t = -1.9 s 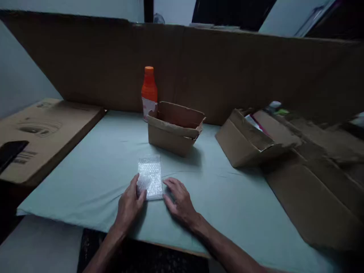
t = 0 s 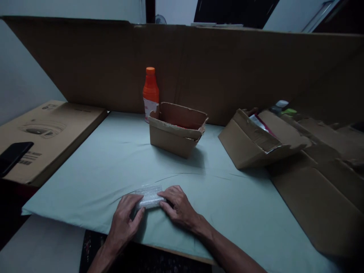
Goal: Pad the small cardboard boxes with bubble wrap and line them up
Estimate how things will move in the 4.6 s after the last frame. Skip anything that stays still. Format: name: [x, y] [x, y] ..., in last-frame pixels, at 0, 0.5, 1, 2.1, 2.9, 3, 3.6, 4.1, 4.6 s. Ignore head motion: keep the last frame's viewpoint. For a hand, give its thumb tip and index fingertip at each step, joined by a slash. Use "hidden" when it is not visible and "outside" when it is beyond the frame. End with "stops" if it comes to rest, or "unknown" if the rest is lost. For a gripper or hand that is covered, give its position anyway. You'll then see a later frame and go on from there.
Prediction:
bubble wrap piece: [150, 198] [147, 195] [147, 203] [158, 202] [182, 175] [183, 175] [208, 144] [166, 131] [172, 131]
left hand: [141, 207]/[143, 198] [141, 196]/[142, 189] [144, 199]/[136, 184] [153, 198]/[149, 184] [170, 129]/[174, 117] [169, 128]/[173, 121] [164, 144]/[169, 144] [164, 144]/[169, 144] [164, 141]/[170, 141]
right hand: [160, 203]/[156, 196] [159, 202]/[153, 194] [158, 206]/[154, 201] [163, 204]/[159, 196] [186, 179]/[184, 175] [188, 178]/[185, 175] [213, 150]/[211, 145] [172, 131]/[171, 131] [177, 131]/[174, 131]

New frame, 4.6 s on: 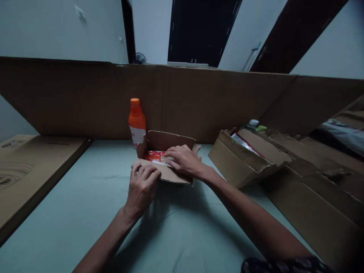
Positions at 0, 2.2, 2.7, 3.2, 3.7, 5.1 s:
bubble wrap piece: [162, 162] [157, 221] stops
small cardboard box with red packets: [167, 159] [149, 204] [154, 202] [151, 208] [206, 212] [223, 198]
left hand: [155, 175]/[161, 174] [124, 237]/[111, 225] [124, 240]/[116, 226] [132, 241]/[124, 229] [178, 234]/[170, 222] [198, 194]/[192, 188]
right hand: [167, 160]/[164, 161] [179, 224]/[180, 195] [178, 224]/[180, 196] [183, 233]/[181, 210] [231, 248]/[224, 233] [250, 246]/[250, 226]

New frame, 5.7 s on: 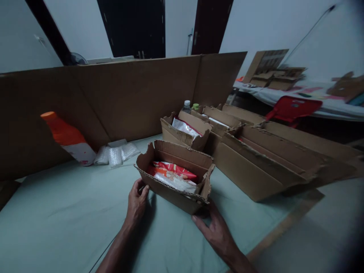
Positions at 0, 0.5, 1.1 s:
small cardboard box with red packets: [175, 178] [229, 193] [228, 178]
left hand: [149, 184]/[147, 179] [188, 185]/[186, 179] [203, 194]/[198, 179]
right hand: [195, 212]/[198, 191] [242, 238]/[244, 231] [236, 228]/[238, 209]

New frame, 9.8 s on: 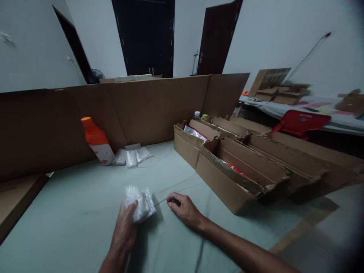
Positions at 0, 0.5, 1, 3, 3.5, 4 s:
bubble wrap piece: [134, 201] [176, 157] stops
left hand: [138, 197]/[135, 195] [153, 185]/[144, 178] [178, 208]/[176, 199] [191, 197]/[190, 198] stops
right hand: [169, 205]/[165, 205] [169, 217]/[164, 216] [278, 152]/[264, 148] unknown

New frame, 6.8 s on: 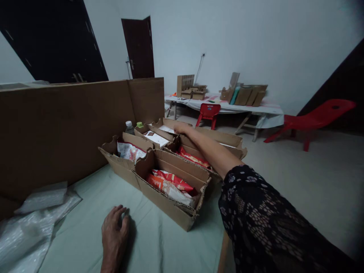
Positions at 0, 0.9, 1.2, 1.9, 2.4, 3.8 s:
small cardboard box with red packets: [172, 189] [172, 189] [172, 189] [172, 189] [172, 189] [163, 199]
bubble wrap piece: [168, 130] [123, 236] [112, 251] outside outside outside
bubble wrap piece: [227, 146] [227, 146] [196, 135] [40, 231] outside outside
left hand: [126, 214]/[126, 208] [121, 241]/[117, 221] unknown
right hand: [171, 123]/[173, 122] [187, 129]/[184, 130] [190, 138]/[192, 137] [68, 195]/[68, 186] outside [159, 210]/[158, 209]

